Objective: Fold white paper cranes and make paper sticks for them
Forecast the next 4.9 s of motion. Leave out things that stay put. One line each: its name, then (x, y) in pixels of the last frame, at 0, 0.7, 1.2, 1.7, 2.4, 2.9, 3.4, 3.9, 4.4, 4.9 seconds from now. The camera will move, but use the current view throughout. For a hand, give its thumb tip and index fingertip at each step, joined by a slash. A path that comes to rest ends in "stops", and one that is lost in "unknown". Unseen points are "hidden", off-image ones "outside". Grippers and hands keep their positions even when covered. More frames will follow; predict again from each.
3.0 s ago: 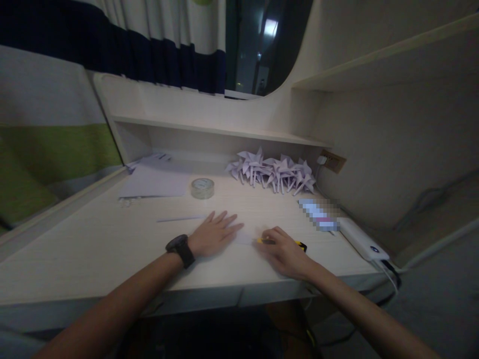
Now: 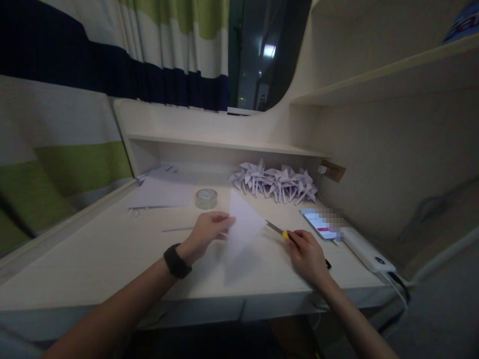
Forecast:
yellow utility knife: (297, 242) (287, 250) (285, 252) (284, 261) (283, 261) (278, 262) (271, 264) (273, 251) stops
folded white paper triangle: (242, 225) (232, 246) (227, 246) (227, 248) (226, 249) (225, 253) (225, 254) (227, 245) (236, 241) (236, 241)
left hand: (236, 220)/(234, 223) (242, 245)/(250, 238) (241, 251)/(244, 232) (235, 248)/(245, 233) (235, 246)/(241, 239) (237, 239)/(239, 234) (236, 240)/(238, 233) (239, 252)/(241, 235) (250, 244)/(246, 228) (248, 243)/(245, 227)
right hand: (289, 240)/(285, 233) (280, 249)/(275, 244) (277, 253)/(271, 249) (275, 260)/(274, 261) (275, 260)/(272, 260) (269, 261)/(268, 262) (260, 262)/(261, 266) (260, 251)/(261, 255) (262, 248)/(260, 249) (263, 250)/(260, 250)

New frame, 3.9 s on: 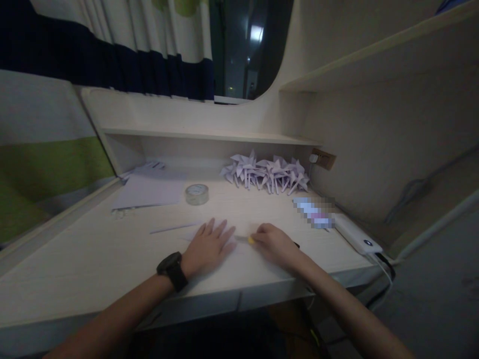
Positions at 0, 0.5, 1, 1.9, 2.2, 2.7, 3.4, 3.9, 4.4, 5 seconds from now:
yellow utility knife: (267, 242) (268, 241) (268, 241) (270, 244) (270, 243) (269, 243) (267, 240) (276, 242) (282, 237) (264, 221)
folded white paper triangle: (222, 240) (230, 235) (230, 235) (231, 235) (232, 234) (231, 236) (231, 239) (229, 236) stops
left hand: (234, 246)/(235, 229) (244, 237)/(240, 221) (243, 236)/(239, 221) (239, 234)/(237, 221) (237, 233)/(237, 221) (228, 233)/(233, 221) (227, 234)/(234, 223) (222, 222)/(223, 211) (230, 235)/(231, 230) (235, 234)/(237, 230)
right hand: (255, 244)/(256, 247) (256, 240)/(255, 241) (257, 242)/(254, 242) (251, 253)/(246, 247) (251, 253)/(248, 250) (251, 253)/(246, 250) (256, 247)/(245, 239) (268, 248)/(260, 243) (280, 240)/(274, 238) (255, 228)/(251, 222)

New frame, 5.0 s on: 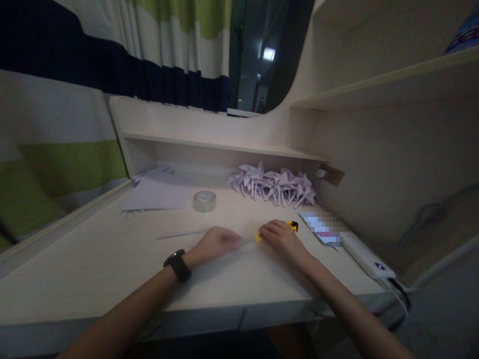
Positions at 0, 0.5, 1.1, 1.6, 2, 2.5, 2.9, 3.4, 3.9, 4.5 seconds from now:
yellow utility knife: (270, 233) (256, 212) (285, 215) (287, 221) (276, 213) (271, 213) (275, 214) (281, 227) (283, 227) (283, 230)
folded white paper triangle: (232, 250) (232, 250) (232, 250) (233, 251) (228, 247) (226, 245) (227, 242) (225, 245) stops
left hand: (241, 245)/(242, 241) (231, 229)/(230, 234) (242, 225)/(241, 220) (239, 246)/(245, 240) (233, 242)/(237, 236) (231, 241)/(235, 235) (230, 239)/(239, 237) (231, 239)/(239, 238) (236, 243)/(238, 236) (236, 244)/(236, 241)
right hand: (261, 240)/(257, 233) (255, 231)/(258, 237) (260, 215)/(254, 216) (265, 223)/(261, 227) (254, 213)/(256, 215) (248, 217)/(250, 218) (252, 219)/(253, 221) (252, 229)/(252, 231) (253, 229)/(252, 231) (252, 231)/(250, 236)

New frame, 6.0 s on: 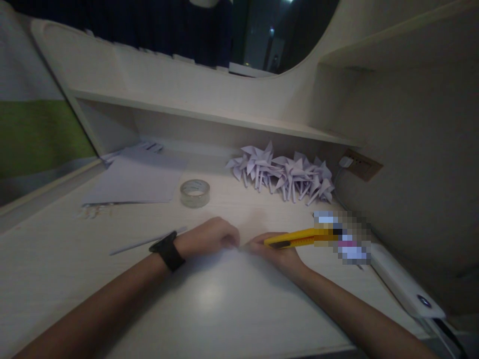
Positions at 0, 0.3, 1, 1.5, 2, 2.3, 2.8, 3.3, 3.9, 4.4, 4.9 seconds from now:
yellow utility knife: (293, 238) (298, 248) (299, 251) stops
right hand: (253, 247)/(250, 246) (252, 249)/(250, 252) (253, 250)/(250, 253) stops

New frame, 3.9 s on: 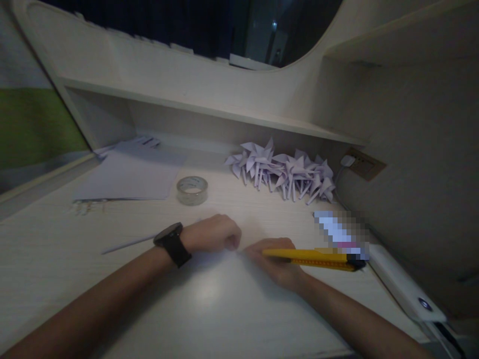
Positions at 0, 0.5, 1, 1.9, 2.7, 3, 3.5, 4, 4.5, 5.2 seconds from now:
yellow utility knife: (300, 256) (299, 256) (299, 255) (299, 256) (299, 256) (299, 258) (308, 233) (307, 232) (297, 236) (280, 235)
folded white paper triangle: (216, 250) (215, 251) (214, 252) (212, 253) (212, 253) (213, 253) (219, 249) (226, 254) (223, 250) (210, 243)
left hand: (231, 245)/(235, 250) (231, 245)/(235, 250) (231, 246)/(230, 250) (228, 246)/(230, 255) (227, 247)/(231, 253) (229, 246)/(232, 252) (235, 230)/(235, 224) (229, 257)/(227, 247) (230, 311)/(247, 288) (203, 251)/(203, 227)
right hand: (251, 252)/(247, 257) (251, 254)/(248, 258) (251, 253)/(247, 257) (251, 254)/(247, 258) (252, 254)/(248, 259) (252, 257)/(247, 259) (266, 230)/(265, 229) (265, 227)/(264, 225) (256, 241)/(255, 240) (243, 248)/(237, 242)

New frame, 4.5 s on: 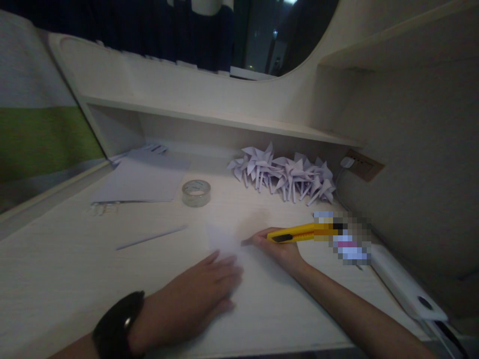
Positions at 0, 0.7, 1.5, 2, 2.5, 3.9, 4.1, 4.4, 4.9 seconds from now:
yellow utility knife: (295, 234) (278, 233) (281, 232) (296, 253) (292, 256) (290, 257) stops
folded white paper triangle: (225, 247) (213, 241) (220, 231) (223, 232) (224, 232) (224, 231) stops
left hand: (231, 303)/(247, 282) (206, 248)/(207, 226) (226, 231)/(227, 224) (221, 245)/(225, 230) (221, 246)/(225, 229) (221, 245)/(226, 231) (221, 246)/(228, 233) (223, 245)/(231, 236) (223, 246)/(231, 237)
right hand: (255, 239)/(255, 239) (243, 245)/(238, 240) (248, 238)/(244, 237) (250, 244)/(247, 244) (246, 247)/(243, 250) stops

